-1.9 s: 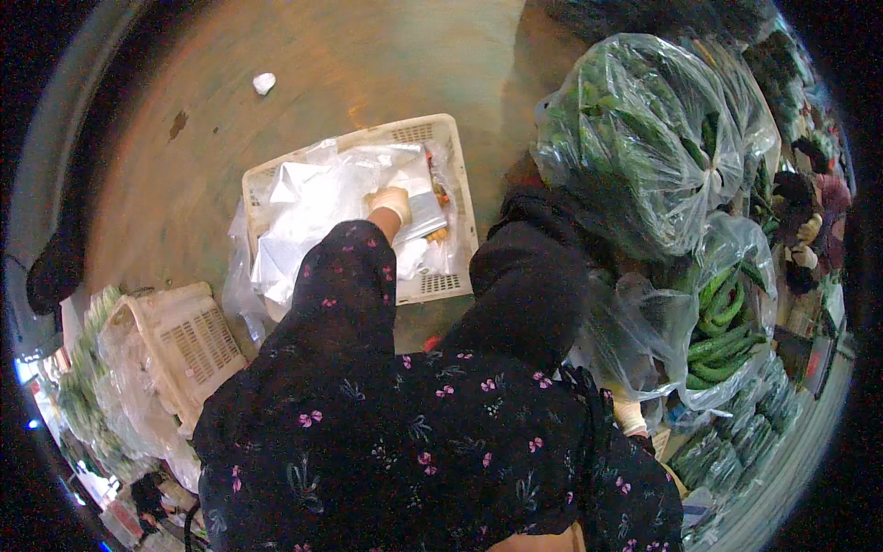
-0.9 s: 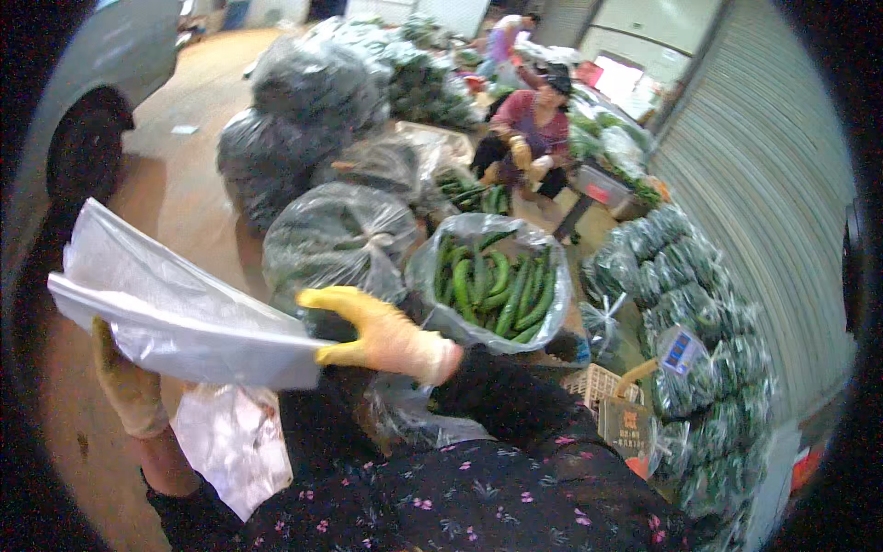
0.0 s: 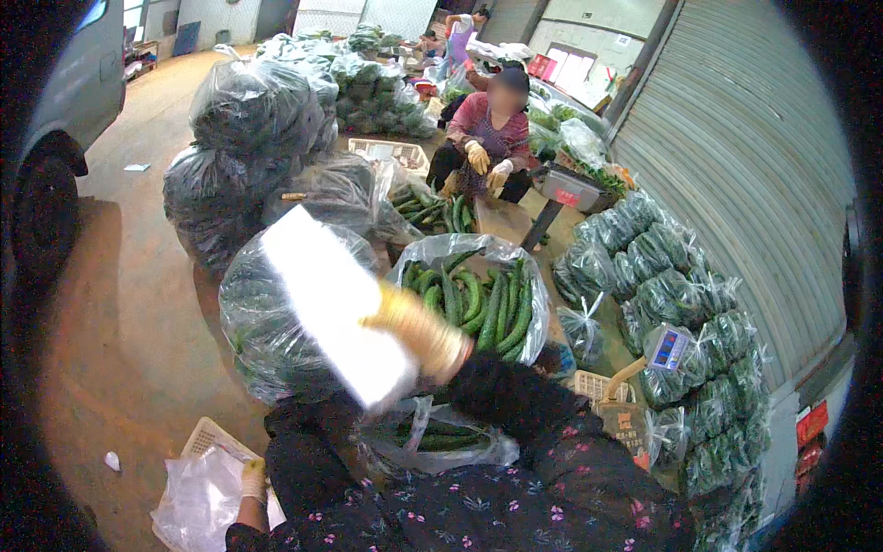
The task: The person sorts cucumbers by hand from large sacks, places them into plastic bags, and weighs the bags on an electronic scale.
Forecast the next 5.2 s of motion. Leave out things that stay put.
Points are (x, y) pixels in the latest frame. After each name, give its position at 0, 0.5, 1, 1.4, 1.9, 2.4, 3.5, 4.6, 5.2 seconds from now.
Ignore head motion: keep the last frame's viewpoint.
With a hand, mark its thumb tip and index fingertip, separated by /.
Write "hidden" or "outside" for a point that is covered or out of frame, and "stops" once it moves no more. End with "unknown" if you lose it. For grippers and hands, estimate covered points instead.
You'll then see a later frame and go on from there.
folded stack of white plastic bags: (335, 304) (393, 193) (393, 193) (393, 193) hidden hidden hidden hidden hidden
folded stack of white plastic bags: hidden hidden hidden (206, 492) (195, 456) (375, 365) (481, 362) (482, 372) (466, 378)
left hand: (256, 455)/(259, 459) (290, 505)/(279, 498) (279, 505)/(269, 501) (243, 488)/(239, 490) (114, 467)/(116, 440) (228, 366)/(252, 344) (443, 301)/(476, 285) (435, 319)/(450, 314) (356, 342)/(378, 321)
right hand: (369, 310)/(357, 289) (396, 332)/(396, 304) (420, 346)/(414, 326) (418, 364)/(403, 348) (430, 386)/(407, 361) (520, 349)/(484, 341) (532, 414)/(507, 411) (522, 416)/(509, 405) (532, 416)/(517, 397)

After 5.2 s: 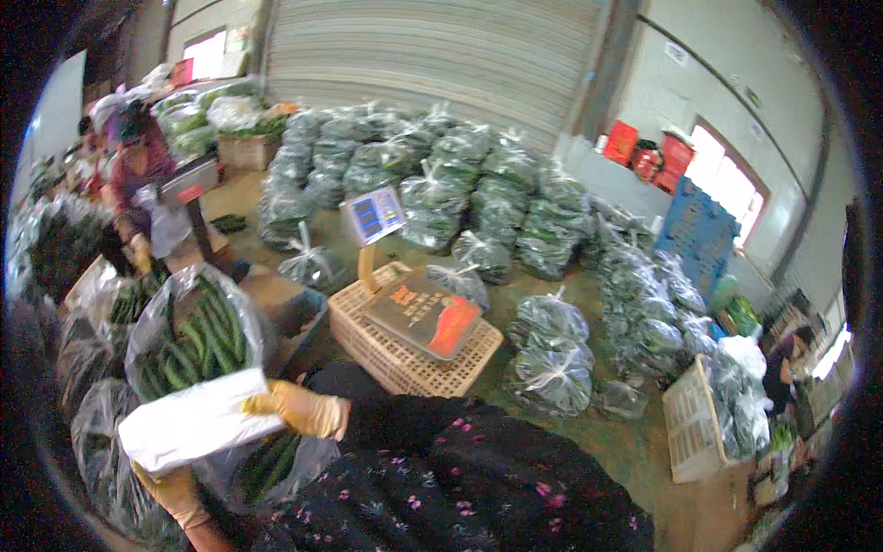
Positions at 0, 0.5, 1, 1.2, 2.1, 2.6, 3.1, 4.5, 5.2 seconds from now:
folded stack of white plastic bags: (200, 420) (186, 412) (170, 400) (151, 391) (169, 391) (159, 414) (129, 545) hidden (149, 532)
right hand: (244, 408)/(230, 402) (241, 365)/(229, 360) (231, 314)/(219, 286) (213, 310)/(202, 280) (211, 316)/(195, 292) (195, 321)/(169, 305) (121, 438)/(88, 417) unknown

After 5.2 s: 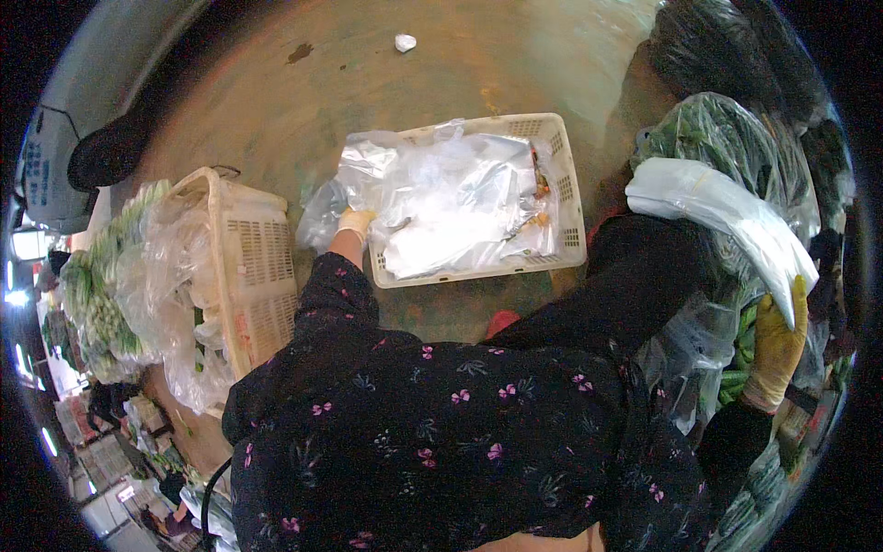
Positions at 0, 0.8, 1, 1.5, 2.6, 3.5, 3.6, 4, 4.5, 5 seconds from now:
folded stack of white plastic bags: (731, 214) (797, 262) (799, 269) (788, 262) (567, 240) (567, 240) (567, 240) hidden hidden hidden
loose crumpled clear plastic bags: (362, 179) (396, 43) (505, 67) (440, 184) (435, 201) (442, 114) (464, 118) (733, 259) (770, 339) (746, 399)
left hand: (381, 206)/(373, 205) (356, 23)/(372, 17) (441, 68)/(451, 66) (397, 191)/(394, 192) (472, 265)/(479, 232) (428, 42)/(473, 48) (454, 38)/(499, 45) (792, 249)/(807, 222) (724, 367)/(755, 346) (719, 370)/(701, 399)
right hand: (787, 299)/(789, 278) (809, 344)/(820, 335) (806, 352)/(818, 344) (805, 341)/(817, 327) (696, 242)/(689, 215) (756, 298)/(746, 270) (753, 305)/(742, 276) (805, 336)/(789, 256) (763, 386)/(767, 366) (758, 432)/(764, 412)

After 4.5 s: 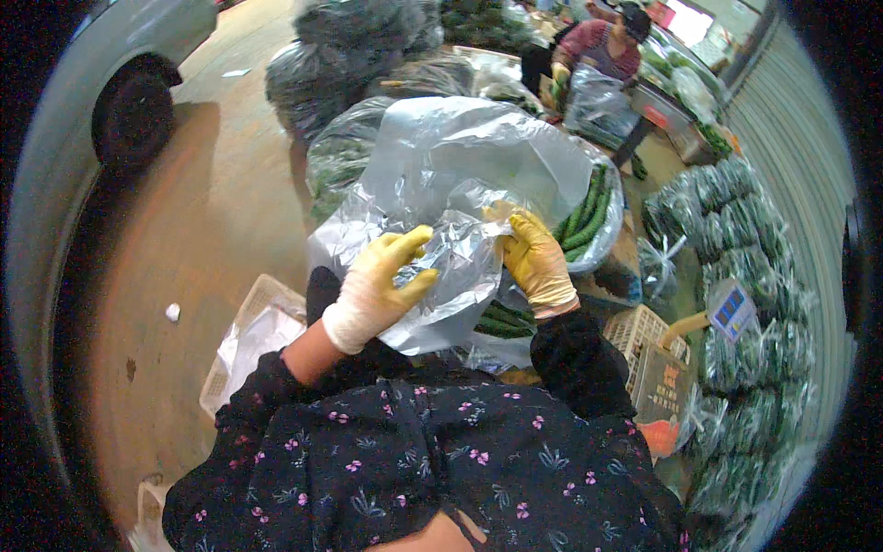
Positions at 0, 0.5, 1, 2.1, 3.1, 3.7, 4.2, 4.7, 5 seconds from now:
loose crumpled clear plastic bags: (448, 207) (534, 235) (345, 151) (263, 360) (262, 319) stops
small clear plastic bag of cucumbers: (497, 331) (497, 331) (497, 331) (495, 299) (511, 292) (494, 266) (498, 266) (507, 257) (498, 258)
dark green cucumber: hidden hidden hidden hidden hidden (558, 182) (558, 182) (558, 182) (540, 172)
left hand: (427, 278)/(425, 236) (473, 267)/(503, 290) (223, 148)/(233, 132) (276, 373)/(272, 385) (461, 248)/(469, 254) (463, 244)/(467, 252) (467, 253)/(481, 239) (469, 253)/(483, 236) (468, 242)/(479, 228)
right hand: (512, 218)/(498, 207) (587, 221)/(570, 210) (622, 231)/(607, 220) (569, 312)/(568, 291) (596, 339)/(594, 324) (543, 234)/(568, 227) (532, 233)/(552, 218) (582, 233)/(609, 237) (533, 214)/(551, 209)

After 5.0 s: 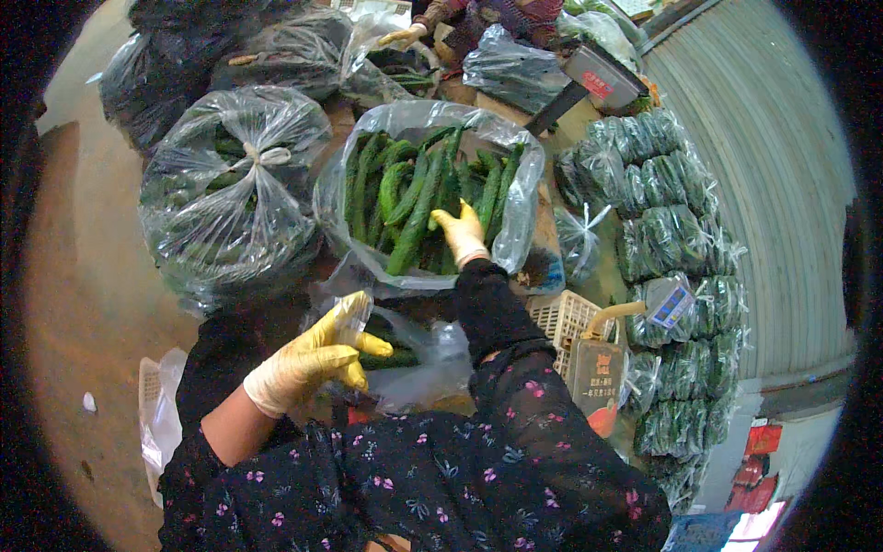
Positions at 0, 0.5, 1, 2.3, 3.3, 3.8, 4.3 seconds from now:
small clear plastic bag of cucumbers: (400, 356) (417, 365) (389, 393) (683, 538) (379, 366) (373, 354) (377, 359)
dark green cucumber: (450, 182) (499, 239) (427, 382) hidden hidden hidden hidden
left hand: (354, 360)/(367, 301) (339, 360)/(365, 306) (302, 353)/(351, 311) (757, 387)/(750, 370) (335, 347)/(323, 342) (372, 341)/(355, 325) (390, 335)/(395, 344)
right hand: (438, 215)/(460, 202) (525, 215)/(508, 210) (386, 364)/(368, 322) (681, 510)/(678, 504) (458, 384)/(451, 370) (383, 374)/(378, 361) (399, 345)/(394, 338)

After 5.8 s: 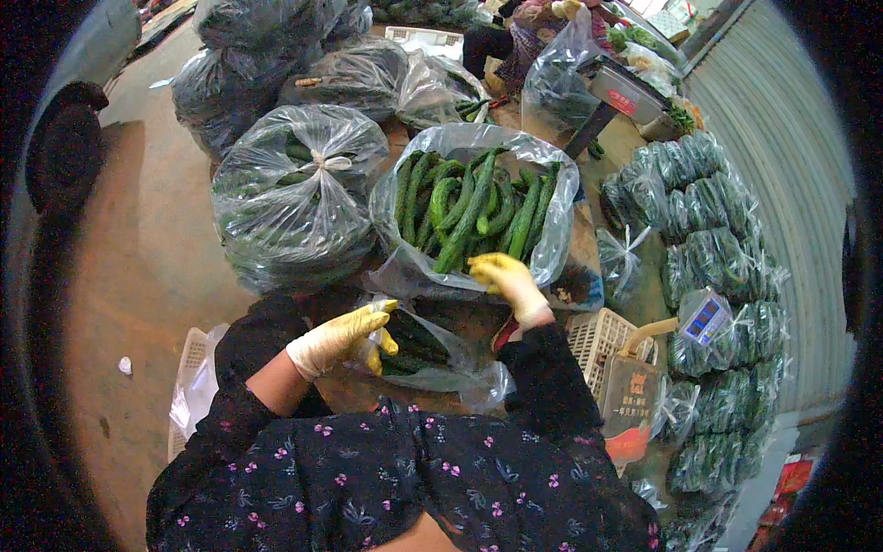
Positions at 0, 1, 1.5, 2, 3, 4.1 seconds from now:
small clear plastic bag of cucumbers: (425, 352) (427, 343) (417, 315) (434, 321) (448, 333) (420, 341)
long green cucumber: (466, 213) (432, 345) hidden hidden hidden hidden
curved green cucumber: hidden (481, 190) (469, 182) (530, 195) (489, 225) (489, 225)
green cucumber: hidden hidden hidden hidden (534, 213) (415, 334)
left hand: (383, 311)/(399, 313) (341, 265)/(391, 283) (369, 274)/(402, 274) (377, 276)/(406, 273) (378, 279)/(404, 276) (344, 265)/(384, 270)
right hand: (477, 266)/(473, 272) (475, 355)/(479, 339) (480, 208)/(487, 222) (511, 222)/(509, 223) (510, 250)/(521, 242) (432, 359)/(433, 320)

